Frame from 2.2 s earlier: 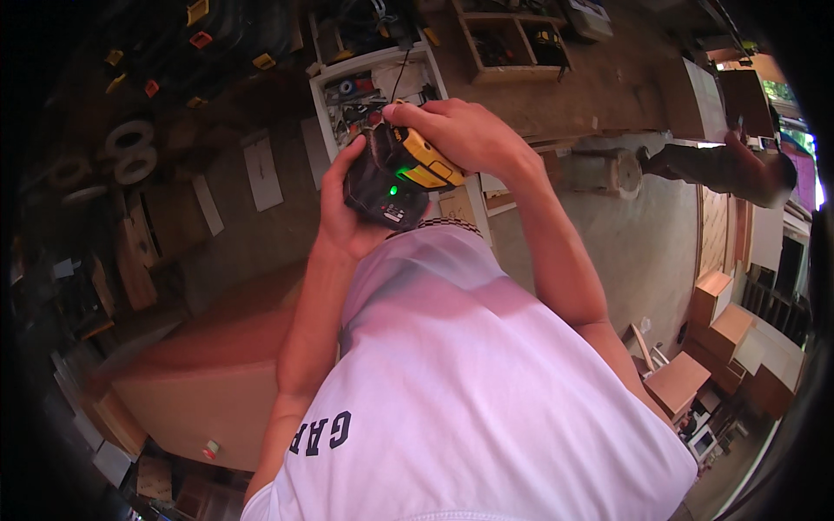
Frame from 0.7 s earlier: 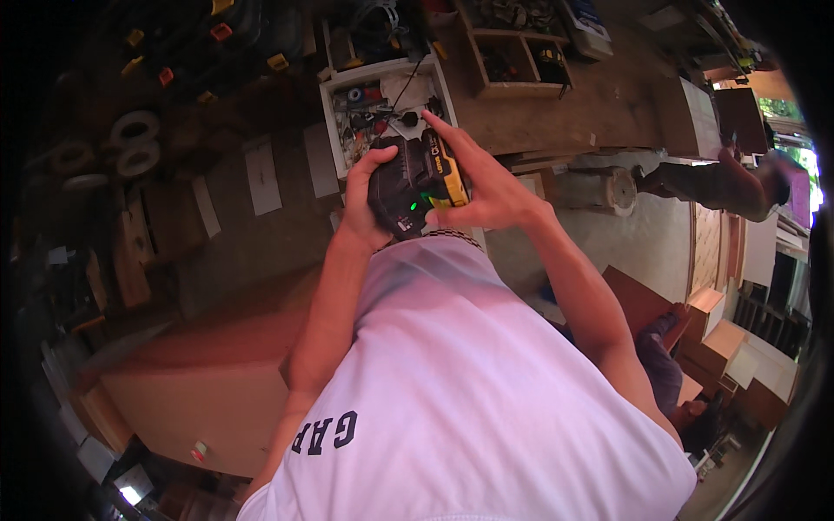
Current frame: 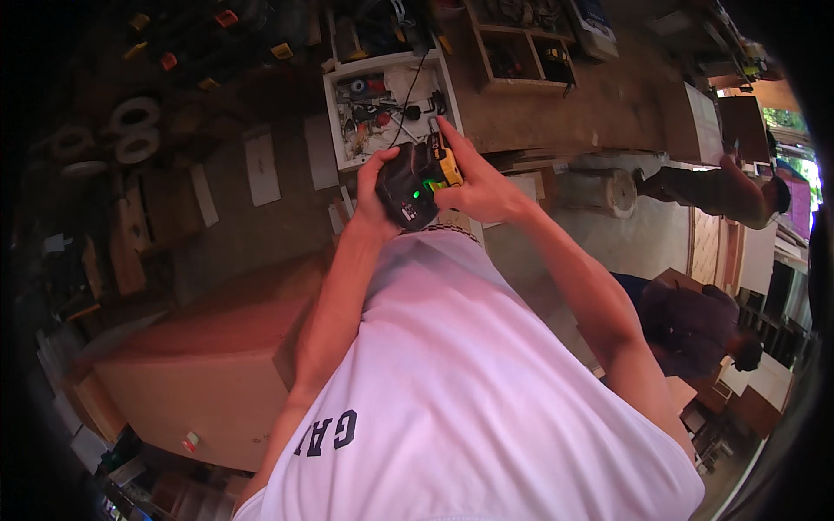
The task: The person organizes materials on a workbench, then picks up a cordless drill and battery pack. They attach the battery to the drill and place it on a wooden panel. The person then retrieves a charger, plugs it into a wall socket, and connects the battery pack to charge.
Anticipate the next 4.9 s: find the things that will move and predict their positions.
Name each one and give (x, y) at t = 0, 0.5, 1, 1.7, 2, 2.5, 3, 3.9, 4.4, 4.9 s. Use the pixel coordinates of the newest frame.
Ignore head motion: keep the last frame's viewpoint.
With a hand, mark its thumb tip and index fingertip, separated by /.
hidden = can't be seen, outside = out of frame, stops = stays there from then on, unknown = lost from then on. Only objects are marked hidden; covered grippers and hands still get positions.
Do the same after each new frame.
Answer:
black battery charger: (405, 189) (407, 180) (384, 166) (352, 161) (329, 171) (355, 174) (349, 181) (345, 166) (347, 162) (350, 161)
black and yellow battery pack: (446, 162) (450, 164) (445, 181) (513, 181) (519, 184) (504, 184) (489, 177) (481, 174) stops
left hand: (392, 145)/(435, 148) (419, 168)/(411, 141) (385, 157)/(371, 135) (267, 161)/(336, 112) (238, 178)/(326, 116) (261, 180)/(338, 111) (257, 188)/(332, 120) (281, 205)/(314, 96) (283, 188)/(324, 99) (290, 181)/(332, 97)
right hand: (441, 192)/(448, 118) (440, 190)/(453, 136) (445, 209)/(431, 130) (575, 176)/(468, 119) (572, 170)/(465, 125) (580, 196)/(451, 120) (567, 186)/(436, 113) (546, 202)/(428, 103) (557, 193)/(443, 97) (553, 200)/(443, 101)

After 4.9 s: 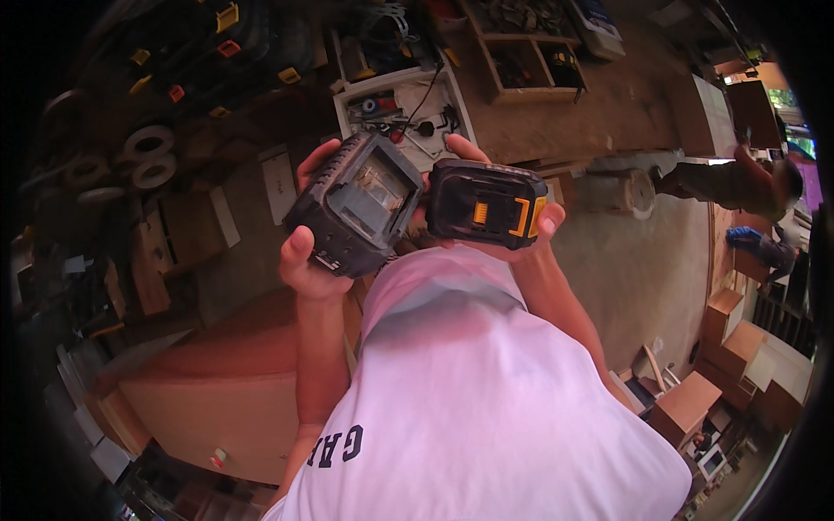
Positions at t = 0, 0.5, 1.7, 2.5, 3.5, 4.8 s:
black battery charger: (356, 204) (346, 307) (274, 340) (162, 350) hidden (625, 372)
black and yellow battery pack: (486, 204) (581, 256) (636, 98) (637, 138) (644, 312) (662, 380)
left hand: (299, 232)/(336, 138) (254, 384)/(313, 225) (242, 337)/(251, 294) (158, 390)/(145, 282) (441, 417)/(427, 372) (622, 369)/(630, 360)
right hand: (557, 229)/(445, 133) (626, 273)/(571, 202) (687, 135)/(653, 62) (676, 161)/(655, 110) (655, 326)/(658, 297) (665, 386)/(667, 367)

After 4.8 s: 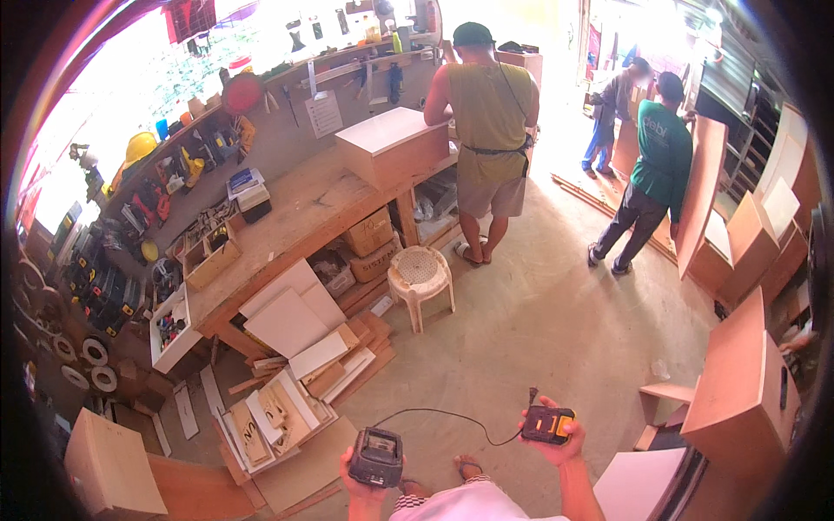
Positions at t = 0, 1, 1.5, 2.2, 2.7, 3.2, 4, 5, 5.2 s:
black battery charger: (377, 457) (302, 436) (380, 385) (511, 280) (562, 208) (585, 163) (535, 121) (493, 78) (487, 86)
black and yellow battery pack: (549, 425) (369, 413) (418, 359) (546, 232) (583, 167) (591, 129) (527, 100) (508, 76) (504, 73)
left hand: (342, 448)/(368, 433) (277, 416)/(286, 417) (385, 354)/(393, 357) (520, 245)/(529, 269) (575, 179)/(583, 199) (586, 139)/(593, 151) (524, 106)/(528, 113) (480, 78)/(477, 78) (476, 85)/(468, 85)
right hand: (565, 427)/(540, 397) (393, 415)/(366, 388) (436, 372)/(406, 342) (528, 247)/(543, 223) (570, 180)/(585, 159) (590, 139)/(587, 127) (534, 103)/(525, 104) (517, 75)/(508, 77) (514, 71)/(505, 72)

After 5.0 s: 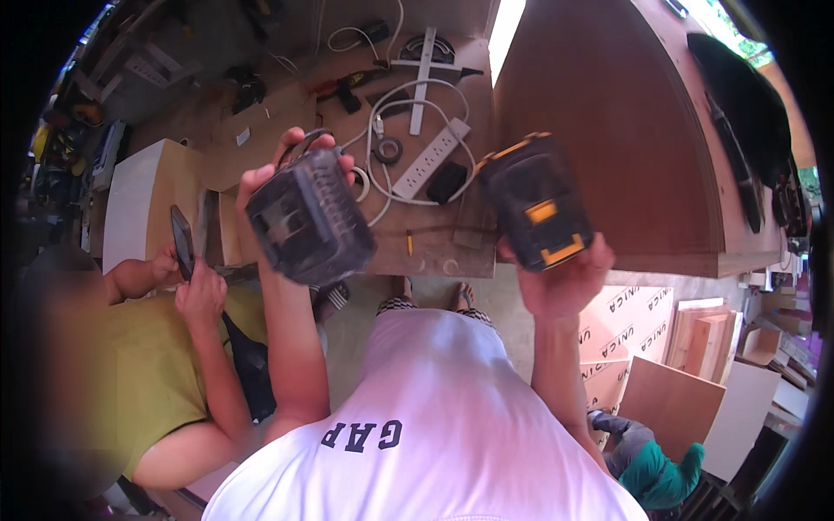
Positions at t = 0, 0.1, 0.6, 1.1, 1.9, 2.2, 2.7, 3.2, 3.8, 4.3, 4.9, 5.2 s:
black battery charger: (310, 219) (330, 194) (388, 233) stops
black and yellow battery pack: (537, 202) (536, 167) (456, 188) (402, 153) (350, 200) (381, 184) (396, 177) (449, 213) (448, 227) stops
small black power adapter: (446, 181) (446, 181) (446, 181) (446, 181) (446, 181) (446, 181) (446, 181) (446, 181) (454, 172) (427, 169) (293, 217) (299, 218)
left hand: (271, 171)/(305, 134) (300, 159)/(315, 117) (362, 207)/(345, 188) (398, 144)/(398, 142) (353, 206)/(354, 178) (400, 198)/(383, 178) (410, 195)/(390, 170) (447, 234)/(438, 191) (464, 196)/(438, 170) (430, 188)/(409, 171) (298, 225)/(281, 225) (362, 208)/(354, 207)
right hand: (587, 235)/(539, 197) (602, 209)/(558, 166) (498, 187)/(467, 180) (407, 184)/(404, 165) (498, 88)/(487, 86) (479, 193)/(496, 193) (487, 186)/(490, 175) (494, 70)/(485, 48) (505, 103)/(504, 82) (525, 93)/(523, 77) (484, 101)/(490, 82) (494, 14)/(494, 1)

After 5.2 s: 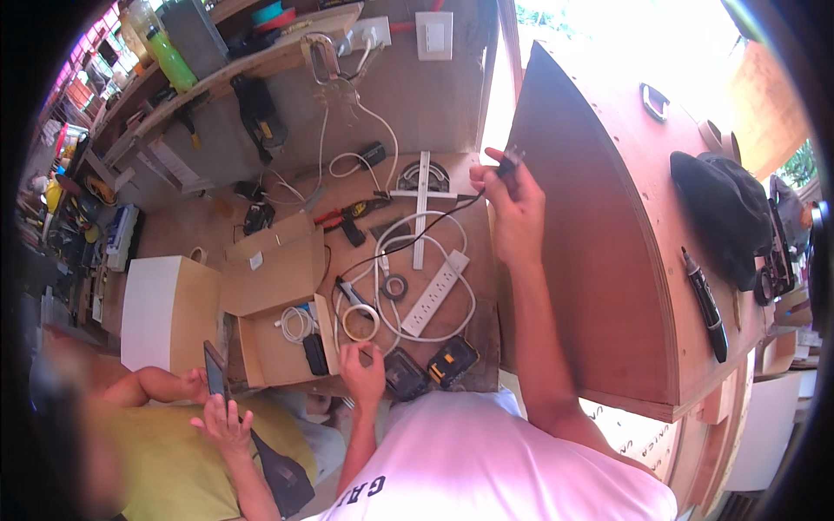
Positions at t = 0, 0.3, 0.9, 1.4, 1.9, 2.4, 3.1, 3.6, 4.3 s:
white plug with cord: (371, 39) (371, 39) (376, 70) (298, 149) (298, 149) (298, 149) (298, 149) (298, 149) hidden
left hand: (374, 349)/(367, 347) (367, 376)/(363, 372) (360, 374)/(356, 373) (368, 372)/(358, 373) (372, 374)/(359, 372) (375, 373)/(361, 372) (373, 374)/(358, 373) (369, 372)/(360, 371) (389, 382)/(373, 364)
right hand: (483, 173)/(482, 154) (410, 43)/(418, 54) (394, 68)/(401, 86) (395, 91)/(393, 108) (375, 48)/(373, 60) (378, 40)/(376, 52) (370, 41)/(376, 49) (361, 78)/(369, 86) (465, 344)/(457, 330)

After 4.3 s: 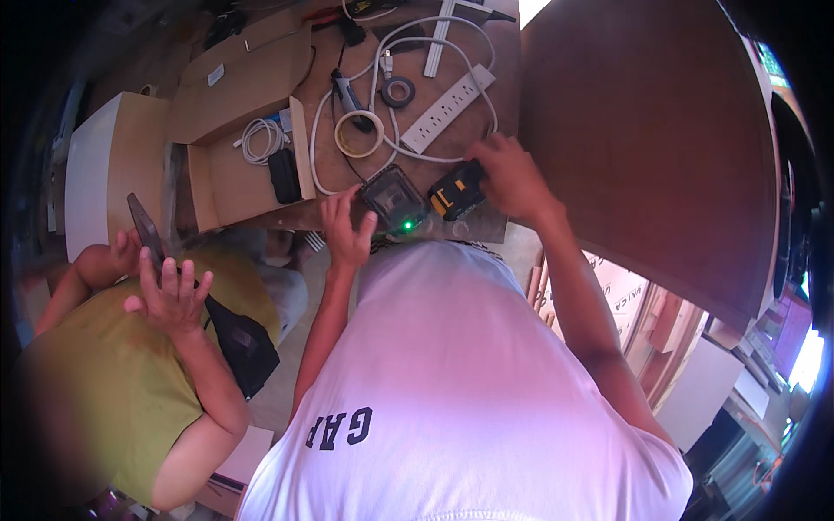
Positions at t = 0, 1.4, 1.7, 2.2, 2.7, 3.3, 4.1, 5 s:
black battery charger: (394, 199) (394, 199) (394, 199) (394, 199) (394, 199) (427, 204) (426, 204) (414, 201)
black and yellow battery pack: (459, 190) (492, 254) (480, 249) (474, 233) (483, 236) (469, 214) (458, 238) (439, 210)
left hand: (375, 213)/(356, 189) (346, 143)/(346, 141) (323, 111)/(330, 112) (298, 62)/(299, 49) (374, 117)/(360, 87) (395, 187)/(393, 169) (414, 240)/(420, 177) (410, 220)/(438, 168)
right hand: (480, 174)/(473, 154) (514, 275)/(480, 240) (498, 275)/(475, 234) (488, 252)/(469, 211) (487, 257)/(486, 209) (455, 242)/(492, 184) (447, 264)/(474, 206) (436, 240)/(456, 183)

